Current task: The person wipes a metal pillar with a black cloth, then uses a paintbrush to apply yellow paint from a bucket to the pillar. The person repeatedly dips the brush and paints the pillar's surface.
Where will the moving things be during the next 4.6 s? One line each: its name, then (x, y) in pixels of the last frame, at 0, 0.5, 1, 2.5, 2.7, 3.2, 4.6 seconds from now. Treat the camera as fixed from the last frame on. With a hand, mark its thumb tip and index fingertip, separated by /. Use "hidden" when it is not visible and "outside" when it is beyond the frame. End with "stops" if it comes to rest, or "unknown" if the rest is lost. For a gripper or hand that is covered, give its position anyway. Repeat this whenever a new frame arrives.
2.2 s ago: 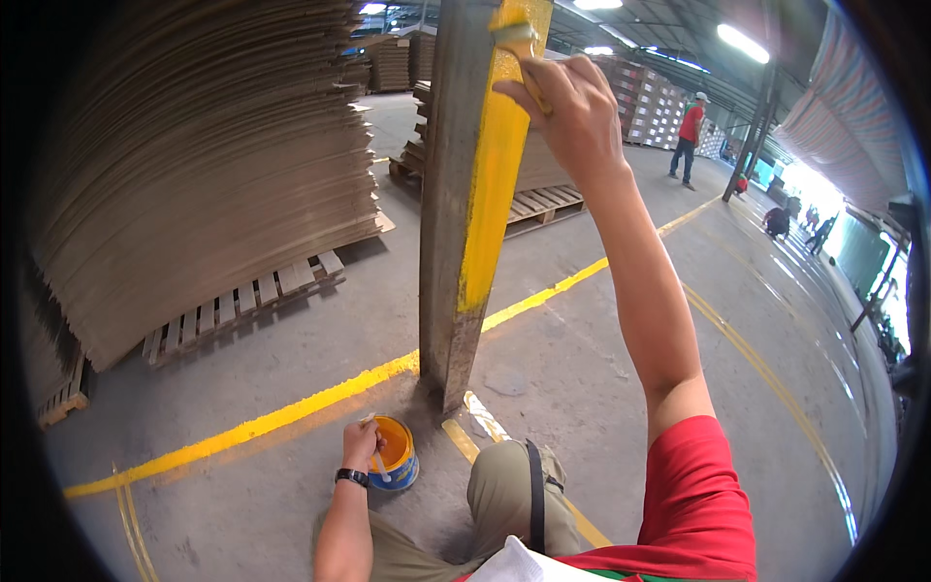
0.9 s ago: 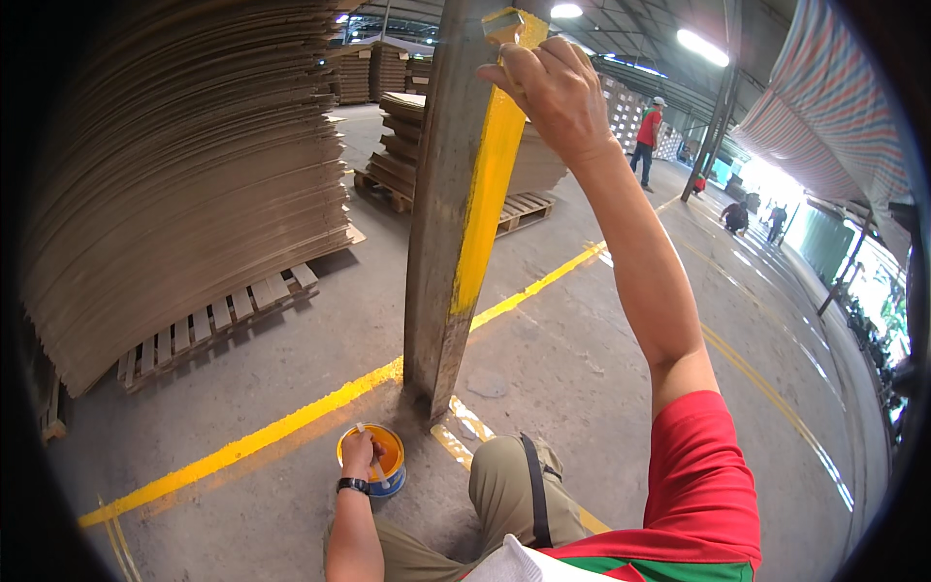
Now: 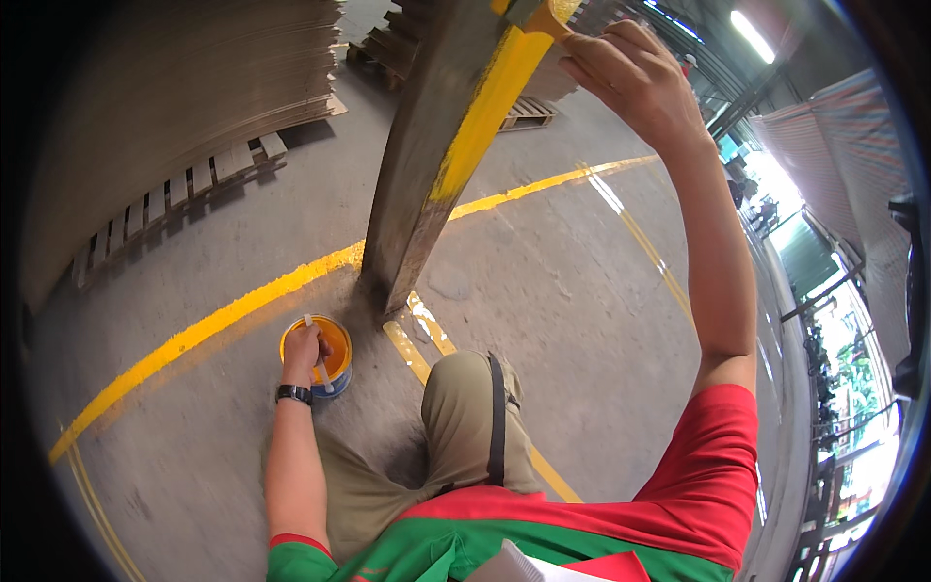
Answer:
wooden-handled paintbrush: (550, 23) (510, 94) (445, 189) (440, 246) (439, 257) (569, 86) hidden
blue bucket of yellow paint: (320, 358) (319, 357) (320, 356) (327, 358) (331, 358) (350, 362) (345, 355)
left hand: (315, 325)/(321, 334) (312, 324)/(319, 333) (312, 324)/(320, 333) (313, 328)/(318, 335) (319, 322)/(325, 333) (334, 317)/(339, 327) (321, 313)/(328, 323)
right hand: (572, 67)/(563, 36) (505, 132)/(514, 108) (450, 212)/(445, 192) (447, 277)/(447, 257) (445, 281)/(441, 259) (555, 111)/(570, 90) (661, 3)/outside

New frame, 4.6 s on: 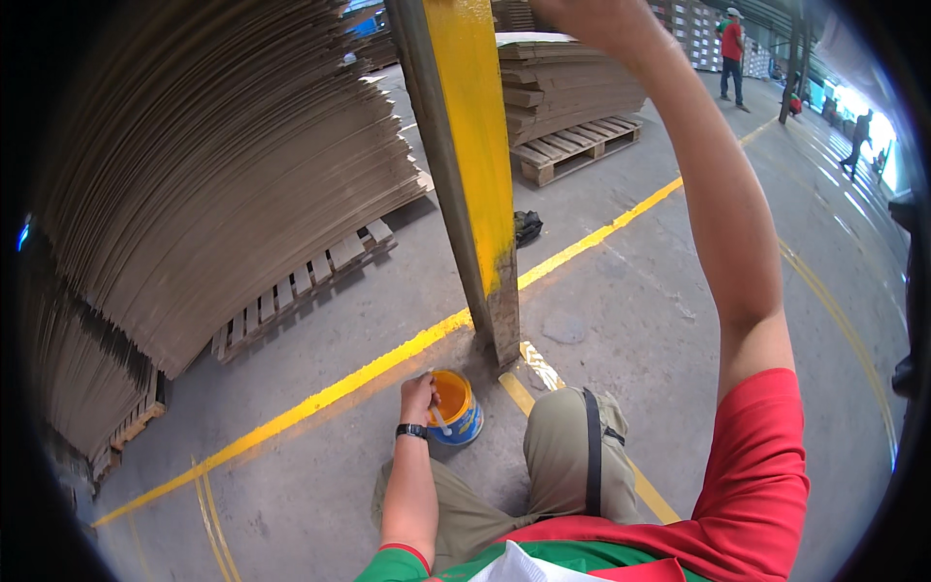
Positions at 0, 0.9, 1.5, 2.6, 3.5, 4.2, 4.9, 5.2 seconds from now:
wooden-handled paintbrush: hidden (529, 17) (554, 141) hidden (471, 380) (525, 274) (540, 210) (528, 300)
blue bucket of yellow paint: (451, 407) (449, 411) (451, 411) (451, 404) (470, 403) (495, 344) (493, 360) (480, 372)
left hand: (427, 372)/(434, 381) (418, 380)/(425, 386) (420, 383)/(426, 388) (415, 369)/(422, 377) (454, 350)/(459, 360) (474, 275)/(481, 286) (463, 306)/(471, 317) (452, 322)/(459, 333)
right hand: outside (566, 47)/(561, 28) (564, 154)/(553, 135) (569, 177)/(562, 158) (479, 389)/(476, 383) (531, 269)/(526, 260) (553, 244)/(548, 225) (540, 326)/(530, 309)

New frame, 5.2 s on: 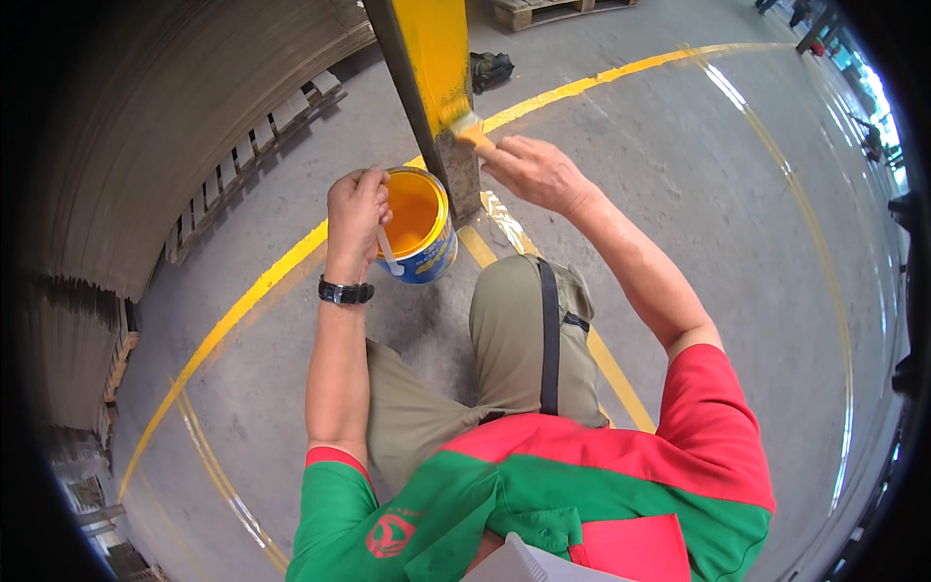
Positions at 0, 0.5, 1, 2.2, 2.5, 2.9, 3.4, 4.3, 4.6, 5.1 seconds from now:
wooden-handled paintbrush: (477, 138) (492, 7) (484, 151) (506, 68) (456, 147) (464, 110) (463, 181) hidden hidden hidden
blue bucket of yellow paint: (415, 227) (418, 258) (415, 273) (408, 274) (407, 267) (407, 278) (410, 269) (413, 276) stops
left hand: (378, 167)/(387, 180) (381, 217)/(389, 229) (380, 239)/(387, 250) (377, 241)/(384, 252) (374, 239)/(382, 249) (377, 244)/(385, 253) (375, 242)/(383, 252) (378, 247)/(385, 256) stops
right hand: (492, 171)/(479, 148) (505, 40)/(494, 16) (495, 169)/(484, 152) (480, 79)/(474, 43) (473, 185)/(460, 165) (477, 131)/(468, 108) (472, 200)/(459, 179) unknown

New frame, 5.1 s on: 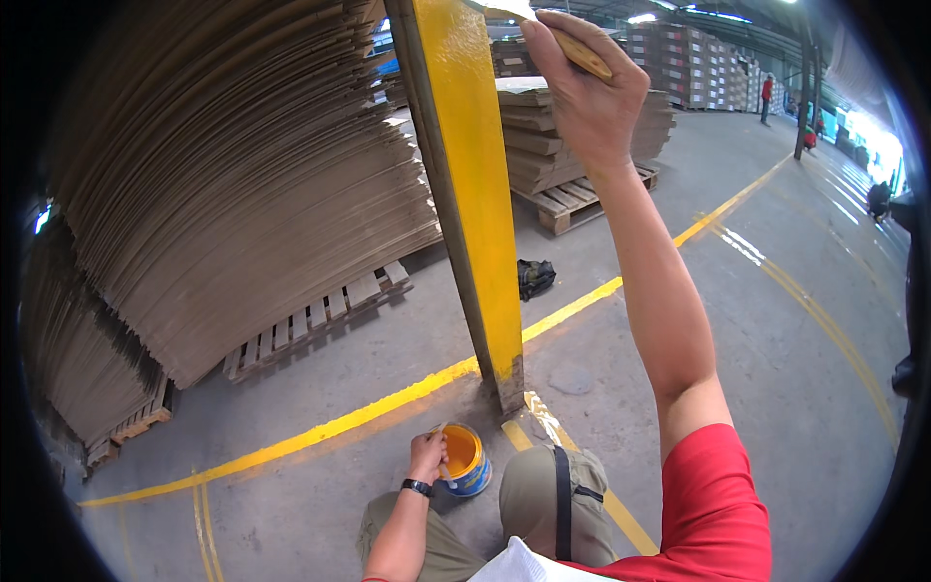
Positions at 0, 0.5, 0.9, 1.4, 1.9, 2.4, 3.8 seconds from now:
wooden-handled paintbrush: (545, 29) (522, 19) (523, 19) (525, 22) (522, 40) (522, 24) (473, 407)
blue bucket of yellow paint: (461, 460) (461, 461) (462, 460) (462, 460) (461, 459) (462, 460) (456, 442)
left hand: (439, 432)/(445, 438) (440, 431)/(445, 438) (440, 431)/(445, 438) (441, 431)/(446, 438) (441, 431)/(447, 437) (441, 431)/(447, 437) (433, 403)/(440, 411)
right hand: (533, 31)/(546, 19) (511, 18)/(523, 8) (511, 20)/(523, 10) (515, 18)/(527, 11) (512, 36)/(519, 26) (518, 19)/(525, 12) (471, 416)/(470, 403)

